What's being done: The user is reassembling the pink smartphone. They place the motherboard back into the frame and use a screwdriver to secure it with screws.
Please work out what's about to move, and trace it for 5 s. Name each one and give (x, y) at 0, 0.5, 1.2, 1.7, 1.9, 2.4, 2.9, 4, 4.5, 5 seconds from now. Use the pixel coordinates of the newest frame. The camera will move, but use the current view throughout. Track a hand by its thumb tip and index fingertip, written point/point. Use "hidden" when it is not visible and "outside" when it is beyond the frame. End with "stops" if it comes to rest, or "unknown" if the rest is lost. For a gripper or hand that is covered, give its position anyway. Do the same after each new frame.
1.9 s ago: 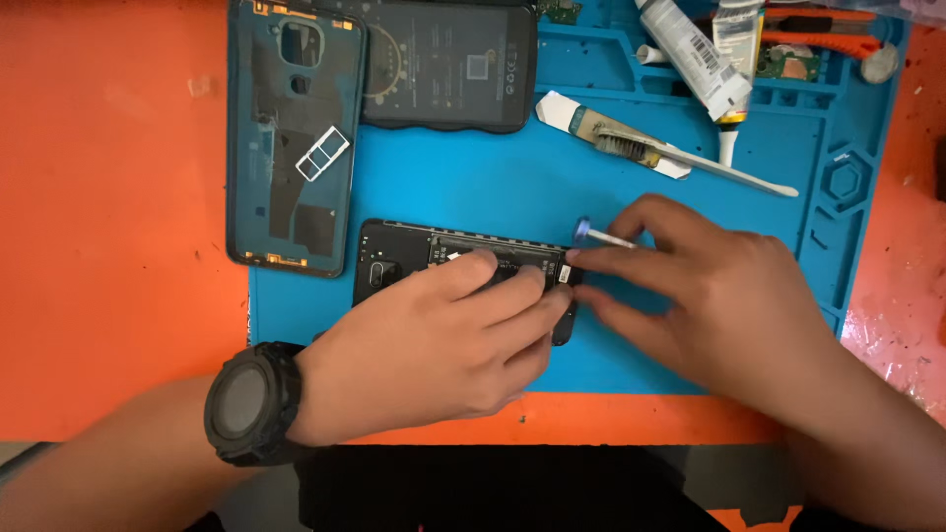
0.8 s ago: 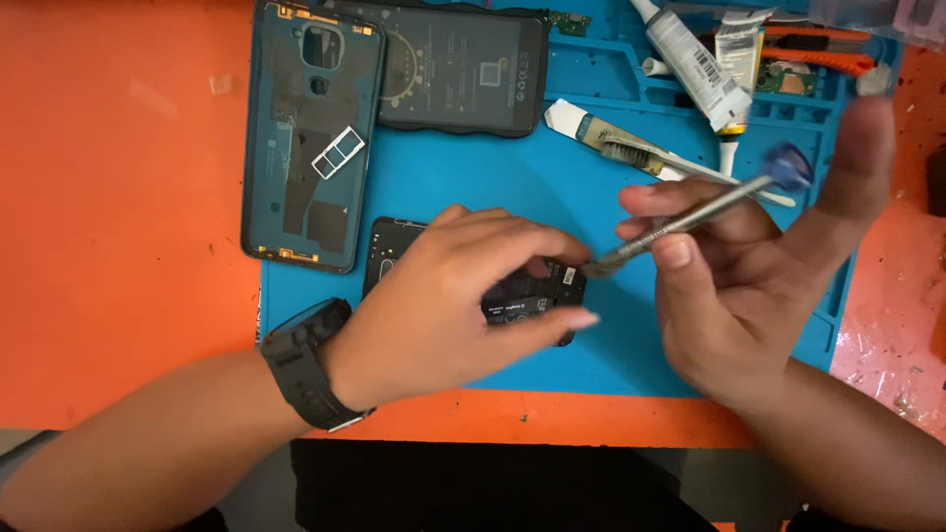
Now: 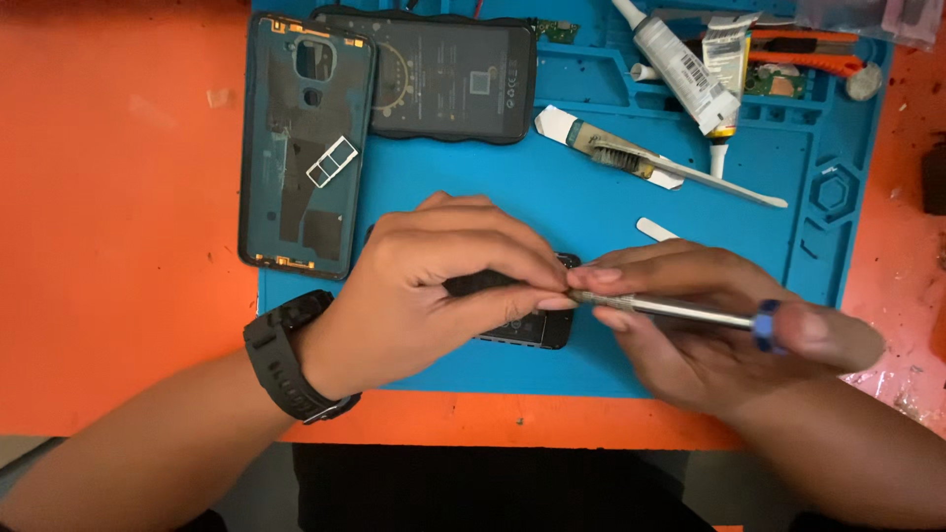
silver precision screwdriver with blue cap: (673, 310) (736, 323) (720, 323) (646, 247) (638, 249) (613, 274) (608, 264) (641, 232) (679, 263) (691, 304)
left hand: (562, 313)/(566, 299) (551, 302)/(555, 293) (547, 297)/(551, 288) (542, 341)/(537, 293) (540, 355)/(533, 296) (545, 356)/(539, 294) (547, 361)/(538, 294) (558, 330)/(532, 293) (551, 307)/(552, 290) (550, 319)/(543, 300)
right hand: (774, 323)/(608, 301) (664, 322)/(676, 294) (647, 320)/(673, 294) (619, 257)/(719, 223) (606, 260)/(702, 225) (595, 305)/(641, 279) (613, 283)/(637, 261) (600, 267)/(706, 203) (710, 325)/(747, 249) (629, 312)/(686, 274)

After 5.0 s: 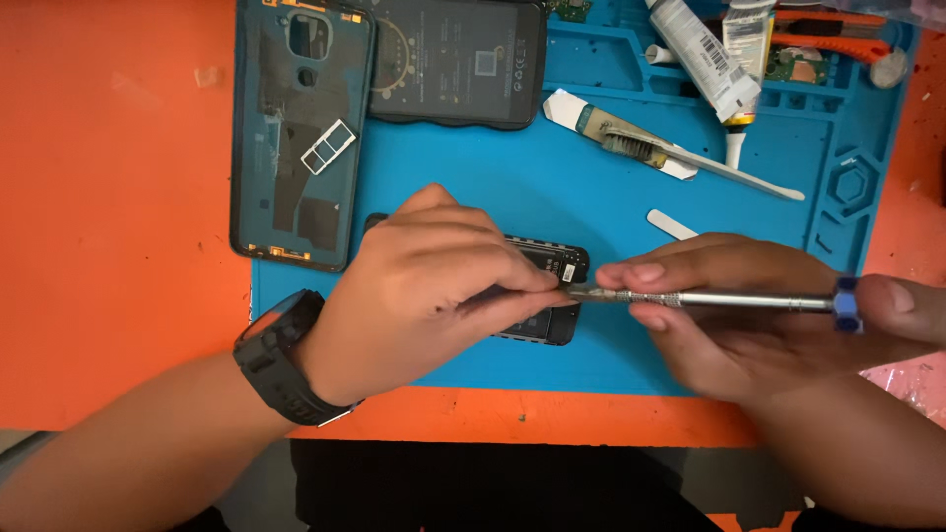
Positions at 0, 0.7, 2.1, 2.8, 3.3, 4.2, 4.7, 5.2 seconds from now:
silver precision screwdriver with blue cap: (709, 300) (694, 314) (637, 313) (655, 287) (713, 280) (665, 286) (708, 277) (710, 301)
left hand: (559, 314)/(552, 295) (568, 316)/(566, 280) (537, 380)/(553, 307) (547, 380)/(542, 306) (566, 341)/(560, 296) (557, 346)/(551, 311) (565, 324)/(556, 290) (581, 319)/(576, 310)
right hand: (641, 307)/(706, 269) (741, 311)/(633, 295) (651, 339)/(687, 336) (618, 318)/(710, 268) (649, 292)/(831, 253) (617, 304)/(746, 271) (659, 291)/(823, 252) (823, 277)/(657, 301)

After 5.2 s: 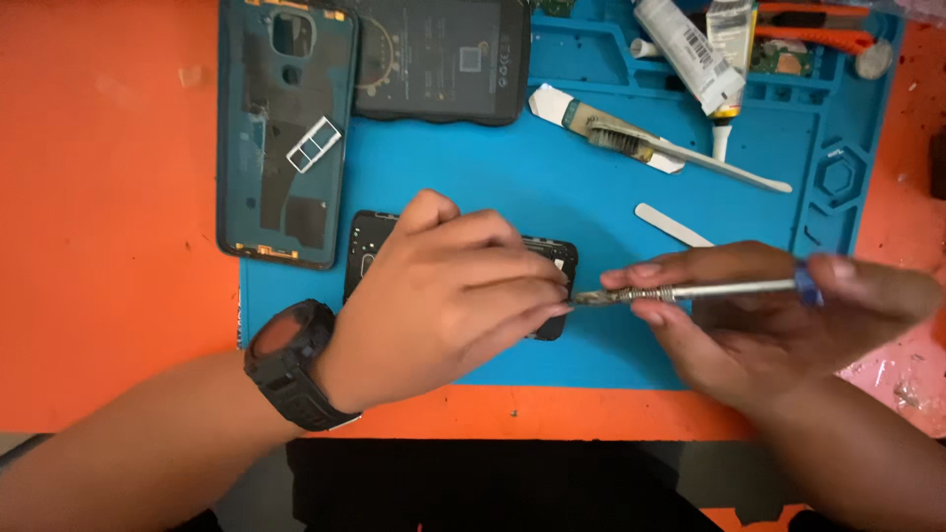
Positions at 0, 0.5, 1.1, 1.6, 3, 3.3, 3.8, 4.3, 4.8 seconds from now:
silver precision screwdriver with blue cap: (695, 291) (715, 324) (722, 292) (719, 297) (698, 325) (668, 297) (649, 298) (625, 303) (624, 303)
left hand: (567, 312)/(562, 303) (560, 323)/(574, 303) (566, 322)/(568, 287) (564, 317)/(564, 302) (572, 355)/(574, 272) (540, 336)/(542, 299) (542, 351)/(543, 295) stops
right hand: (803, 265)/(643, 293) (675, 323)/(922, 327) (684, 284)/(889, 263) (679, 286)/(841, 279) (789, 342)/(658, 321) (637, 317)/(750, 291) (614, 320)/(704, 304) (605, 343)/(675, 318) (627, 326)/(671, 325)

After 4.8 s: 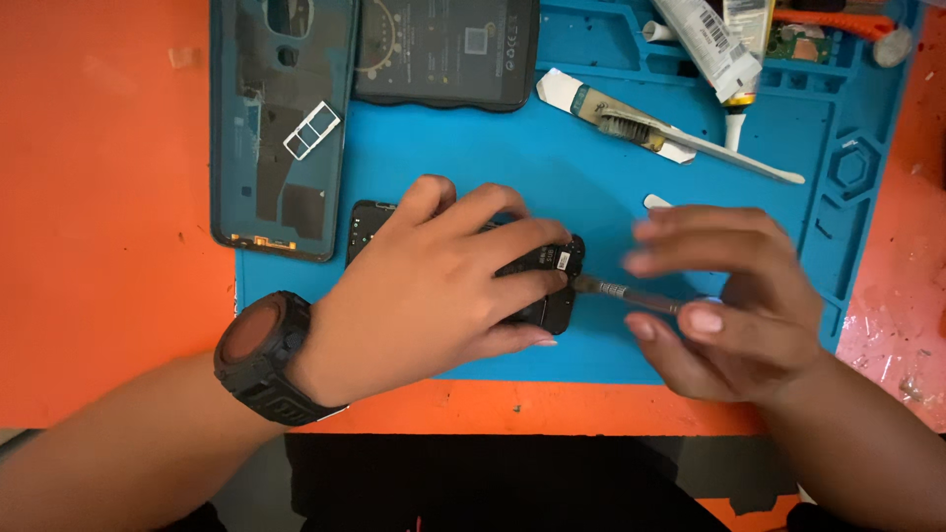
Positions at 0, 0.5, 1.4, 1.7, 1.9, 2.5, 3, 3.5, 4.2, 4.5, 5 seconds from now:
silver precision screwdriver with blue cap: (636, 297) (674, 277) (638, 321) (629, 320) (629, 325) (643, 307) (658, 287) (624, 292) stops
left hand: (546, 347)/(552, 286) (545, 345)/(547, 289) (540, 340)/(546, 290) (542, 341)/(547, 286) (544, 345)/(546, 287) (542, 350)/(541, 289) (541, 343)/(556, 256) stops
right hand: (637, 321)/(688, 320) (648, 297)/(770, 251) (599, 337)/(668, 335) (621, 342)/(667, 344) (597, 342)/(667, 349) (606, 335)/(688, 315) (620, 312)/(738, 287) (596, 324)/(679, 306) (605, 331)/(669, 313) (622, 311)/(673, 305) (592, 311)/(658, 318)

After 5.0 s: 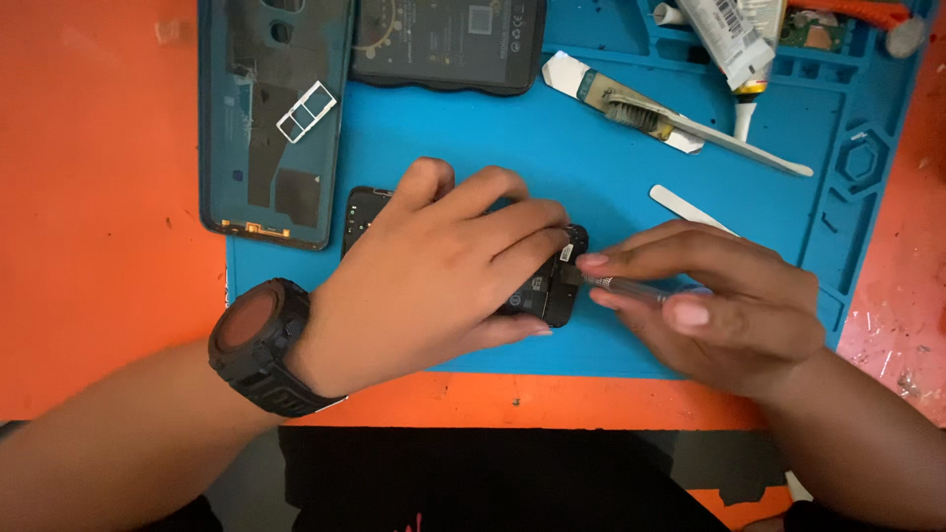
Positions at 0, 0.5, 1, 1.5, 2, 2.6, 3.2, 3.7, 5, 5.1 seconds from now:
silver precision screwdriver with blue cap: (628, 288) (705, 253) (706, 258) (713, 267) (712, 266) (785, 288) (699, 285) (729, 298) (800, 406) (790, 407)
left hand: (543, 333)/(557, 245) (572, 315)/(555, 262) (593, 316)/(583, 287) (590, 303)/(580, 293) (574, 315)/(595, 287) (580, 303)/(580, 290) (578, 308)/(601, 289) (588, 319)/(592, 310) (588, 324)/(603, 311) (585, 328)/(605, 312)
right hand: (598, 304)/(672, 312) (647, 262)/(818, 223) (646, 281)/(828, 234) (643, 281)/(839, 242) (643, 285)/(830, 247) (729, 291)/outside (719, 313)/(666, 273) (661, 312)/(885, 298) (714, 413)/(746, 374) (718, 427)/(741, 385)

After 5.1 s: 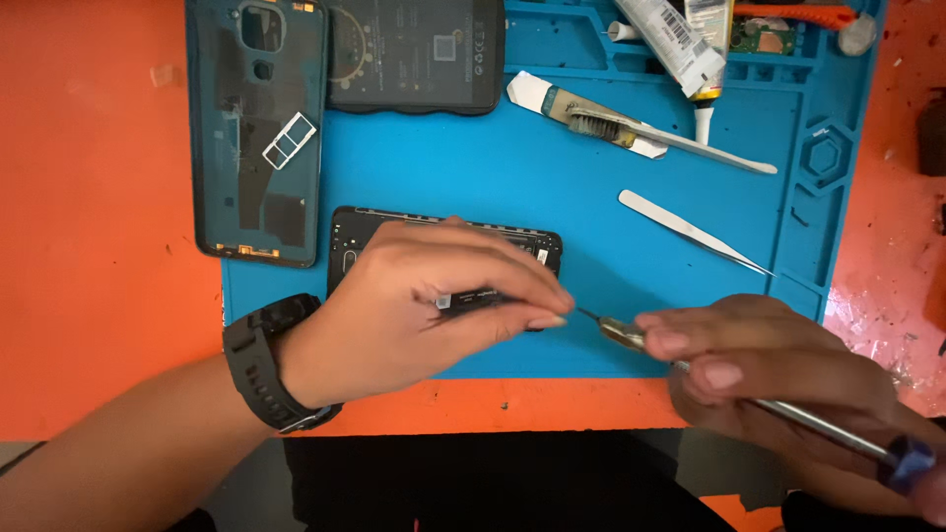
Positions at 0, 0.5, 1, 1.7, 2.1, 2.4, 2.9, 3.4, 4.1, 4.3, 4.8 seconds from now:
silver precision screwdriver with blue cap: (754, 396) (754, 436) (750, 435) (642, 285) (629, 283) (617, 280) (609, 289) (637, 279) (597, 284) (604, 264) (605, 215)
left hand: (549, 329)/(566, 313) (553, 359)/(575, 332) (554, 371)/(574, 347) (521, 336)/(530, 279) (521, 344)/(523, 270) stops
right hand: (692, 420)/(704, 377) (748, 465)/(704, 432) (738, 472)/(688, 429) (622, 306)/(716, 296) (606, 300)/(680, 294) (625, 314)/(673, 292) (589, 309)/(649, 306) (608, 295)/(710, 281) (594, 308)/(643, 302) (618, 287)/(659, 250) (583, 252)/(632, 135)

